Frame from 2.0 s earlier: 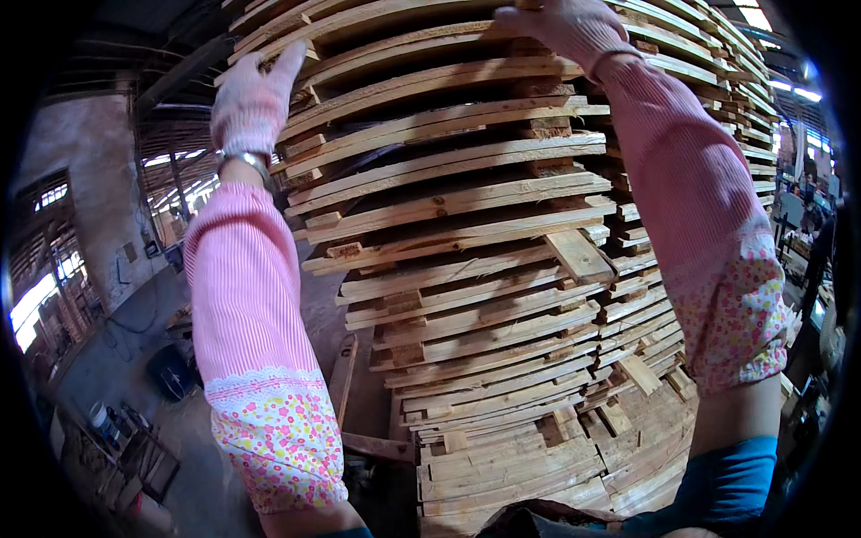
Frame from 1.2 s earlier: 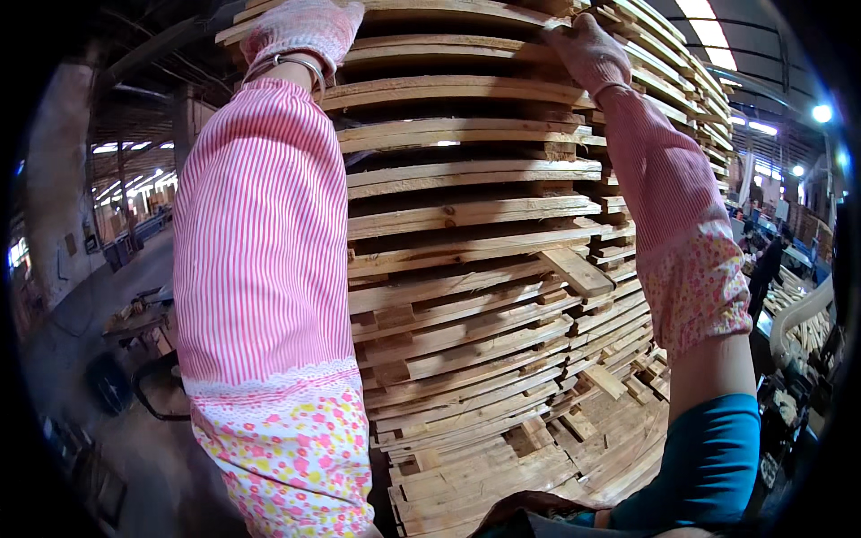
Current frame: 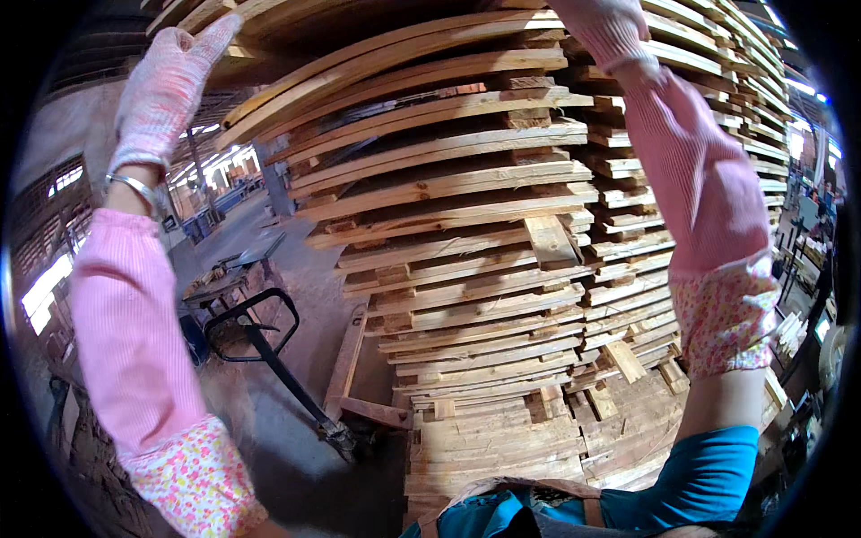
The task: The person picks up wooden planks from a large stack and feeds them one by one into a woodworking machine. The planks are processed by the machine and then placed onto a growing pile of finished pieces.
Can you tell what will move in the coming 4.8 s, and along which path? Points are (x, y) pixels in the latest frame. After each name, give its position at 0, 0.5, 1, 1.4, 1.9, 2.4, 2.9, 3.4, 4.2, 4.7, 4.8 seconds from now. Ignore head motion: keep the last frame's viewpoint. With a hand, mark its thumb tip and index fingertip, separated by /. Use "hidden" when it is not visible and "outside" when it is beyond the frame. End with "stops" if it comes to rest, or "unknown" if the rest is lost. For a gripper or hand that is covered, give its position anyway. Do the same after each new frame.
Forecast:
bundle of layered wooden planks: (350, 20) (291, 30) (291, 30) (291, 30) (291, 30) (308, 23) outside (257, 20) (825, 268) (717, 412) (723, 432)
pair of long wooden planks: (383, 51) (376, 49) (353, 47) (428, 228) hidden hidden hidden hidden hidden hidden hidden
tan wooden plank: hidden hidden hidden hidden hidden hidden hidden hidden hidden (683, 494) (686, 517)
left hand: (230, 26)/(185, 55) (251, 128)/(224, 104) (202, 128)/(193, 80) (207, 367)/(187, 340) (229, 122)/(152, 173) (233, 108)/(190, 161) (248, 95)/(183, 124) (136, 208)/(100, 219) unknown
right hand: outside (505, 32)/outside (519, 40)/(538, 31) (606, 177)/(604, 104) (490, 59)/(575, 23) (455, 18)/(505, 0) (460, 8)/outside (597, 41)/(595, 20) unknown

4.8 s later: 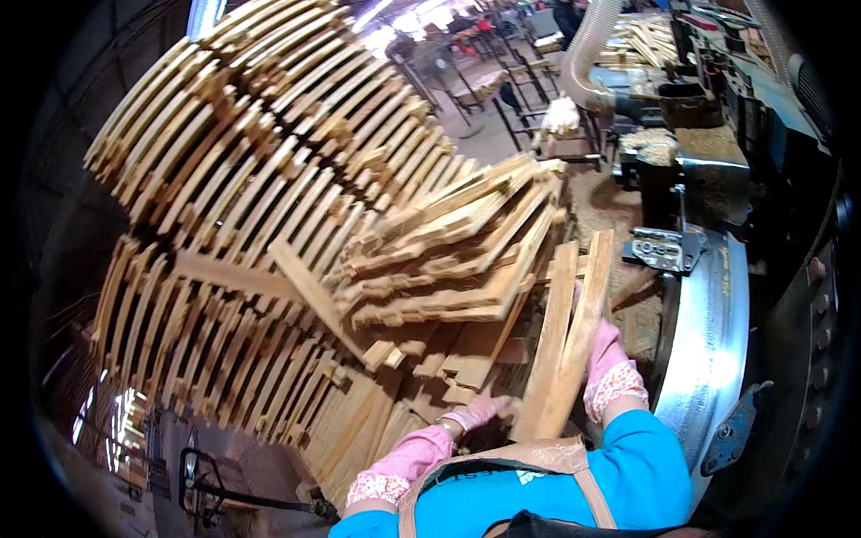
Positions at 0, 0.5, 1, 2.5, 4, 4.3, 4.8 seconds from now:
tan wooden plank: (576, 336) (554, 404) (572, 368) (724, 252) (680, 235) hidden hidden
pale wooden plank: (320, 303) (320, 303) (320, 303) (378, 225) (579, 175) (730, 332) (722, 269)
pale wooden plank: (239, 277) (239, 277) (239, 277) (239, 277) (239, 277) (394, 264) (362, 254)
left hand: (516, 406)/(509, 380) (517, 431)/(513, 416) (395, 367)/(368, 357) (401, 235)/(385, 220) (489, 225)/(486, 200) (396, 284)/(381, 285) (362, 264)/(357, 268)
right hand: (568, 271)/(555, 278) (543, 331)/(552, 328) (621, 307)/(604, 314) (720, 278)/(727, 266) (586, 212)/(587, 203) (701, 426)/(721, 403) (687, 246)/(690, 244)

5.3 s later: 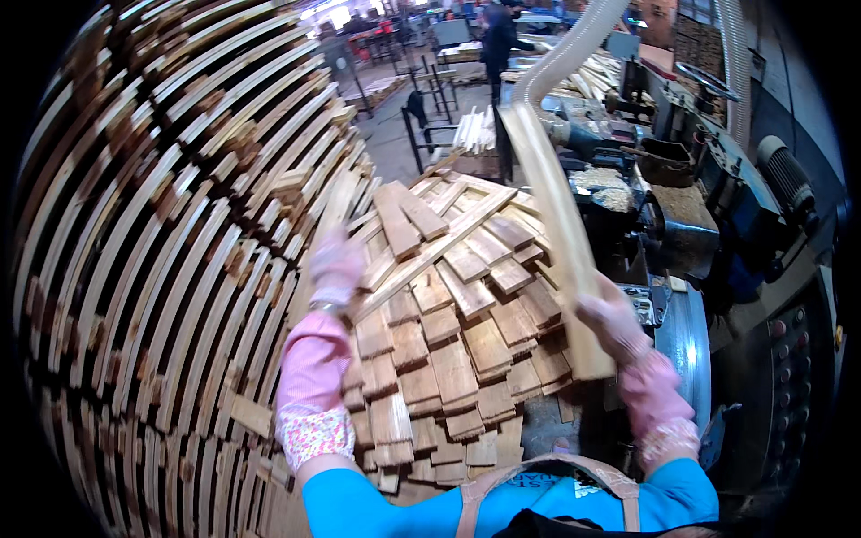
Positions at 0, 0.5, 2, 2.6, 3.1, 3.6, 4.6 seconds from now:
pale wooden plank: (562, 242) (688, 355) (680, 277) hidden hidden hidden hidden
brownish wooden plank: hidden hidden (446, 158) (435, 165) (459, 159) (487, 202) (677, 398)
light wooden plank: (396, 222) (396, 222) (396, 222) (396, 222) (396, 222) (396, 222) (373, 269)
left hand: (361, 241)/(343, 230) (310, 309)/(293, 293) (447, 241)/(417, 229) (450, 243)/(423, 234) (447, 240)/(422, 229) (410, 336)/(386, 307) (395, 343)/(368, 307)
right hand: (579, 298)/(574, 273) (681, 407)/(692, 394) (583, 214)/(586, 193) (448, 168)/(450, 151) (494, 171)/(495, 172) (515, 217)/(520, 225) (671, 481)/(662, 493)

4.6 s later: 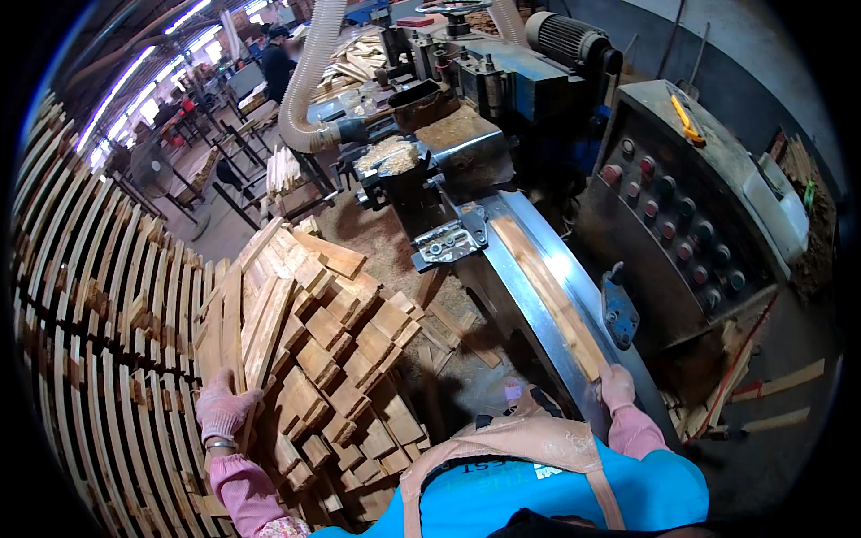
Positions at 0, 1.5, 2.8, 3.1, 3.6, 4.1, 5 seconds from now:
light wooden plank: (229, 343) (518, 232) hidden hidden hidden hidden hidden
thin wooden plank: hidden hidden (383, 263) (414, 261) (484, 258) (502, 228) hidden
long wooden plank: hidden hidden (211, 354) (211, 354) (211, 347) (201, 335) (515, 245)
left hand: (253, 392)/(224, 375) (219, 335)/(220, 329) (226, 383)/(217, 383) (227, 379)/(217, 380) (251, 395)/(217, 371) (206, 338)/(194, 329) (375, 271)/(357, 250)
right hand: (604, 365)/(606, 379) (474, 234)/(475, 228) (382, 292)/(401, 290) (377, 305)/(385, 300) (510, 281)/(502, 270) (478, 224)/(475, 217) (520, 261)/(520, 255)

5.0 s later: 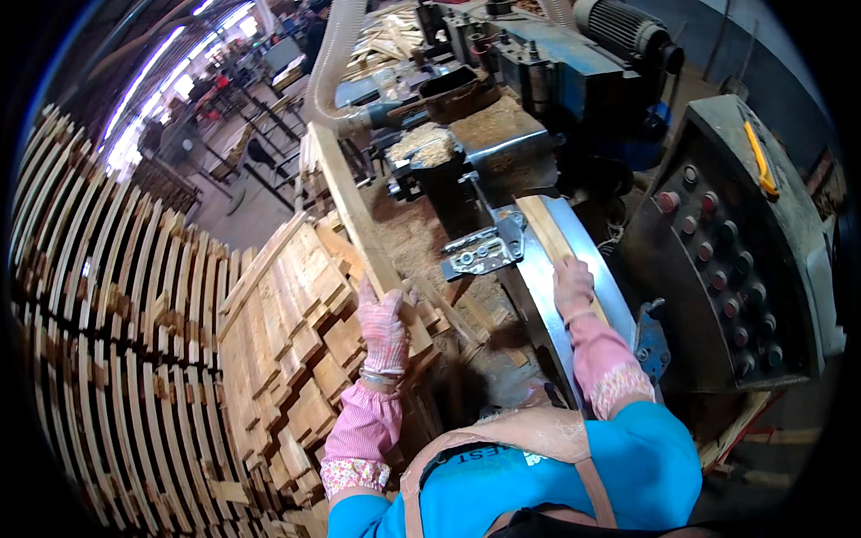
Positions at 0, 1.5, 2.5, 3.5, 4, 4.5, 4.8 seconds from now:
long wooden plank: (363, 235) (533, 223) hidden hidden hidden hidden hidden
wide pale wooden plank: hidden (360, 246) (544, 226) hidden hidden hidden hidden
knotty wooden plank: hidden hidden (484, 256) (536, 226) hidden hidden hidden
yellowish wooden plank: hidden hidden hidden (382, 284) (572, 298) (522, 189) (580, 302)
left hand: (395, 292)/(379, 265) (417, 266)/(370, 259) (454, 283)/(430, 246) (484, 353)/(468, 324) (531, 387)/(536, 365) (450, 279)/(437, 247) (320, 267)/(305, 261)
right hand: (558, 273)/(559, 267) (432, 331)/(421, 278) (506, 289)/(498, 268) (424, 296)/(412, 309) (600, 387)/(610, 352) (546, 254)/(557, 223) (600, 384)/(612, 364)

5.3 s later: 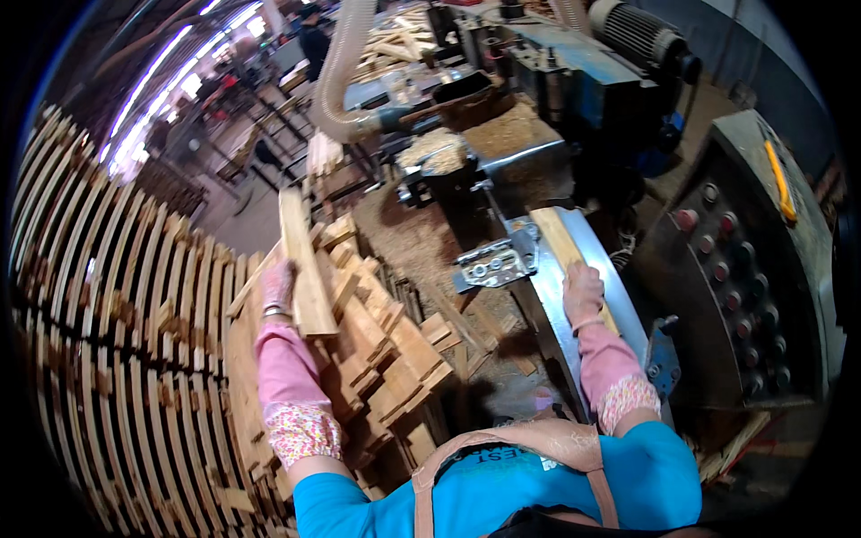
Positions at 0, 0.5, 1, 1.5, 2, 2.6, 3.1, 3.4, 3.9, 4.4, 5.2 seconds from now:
yellowish wooden plank: (568, 262) (551, 231) hidden hidden hidden hidden hidden hidden hidden hidden hidden
pale wooden plank: (305, 262) (520, 240) (582, 228) (588, 303) (571, 266) (549, 217) hidden hidden hidden hidden hidden
pale wooden plank: hidden hidden hidden (239, 349) (262, 317) (582, 299) (564, 255) (558, 275) (558, 275) hidden hidden
pale wooden plank: hidden hidden hidden hidden hidden (290, 288) (311, 259) (439, 207) (593, 263) (580, 271) (569, 254)
left hand: (292, 266)/(292, 270) (514, 298)/(508, 277) (485, 287)/(478, 264) (262, 359)/(249, 364) (245, 282)/(254, 274) (309, 303)/(296, 300) (295, 265)/(302, 266) (501, 290)/(486, 263) (367, 358)/(373, 313) (317, 348)/(316, 309) (289, 263)/(270, 250)
right hand: (566, 281)/(571, 272) (555, 359)/(570, 320) (595, 318)/(612, 295) (614, 407)/(629, 382) (577, 311)/(581, 290) (613, 380)/(616, 358) (551, 268)/(553, 259) (511, 339)/(526, 287) (605, 378)/(626, 353) (602, 371)/(619, 344) (580, 291)/(581, 284)

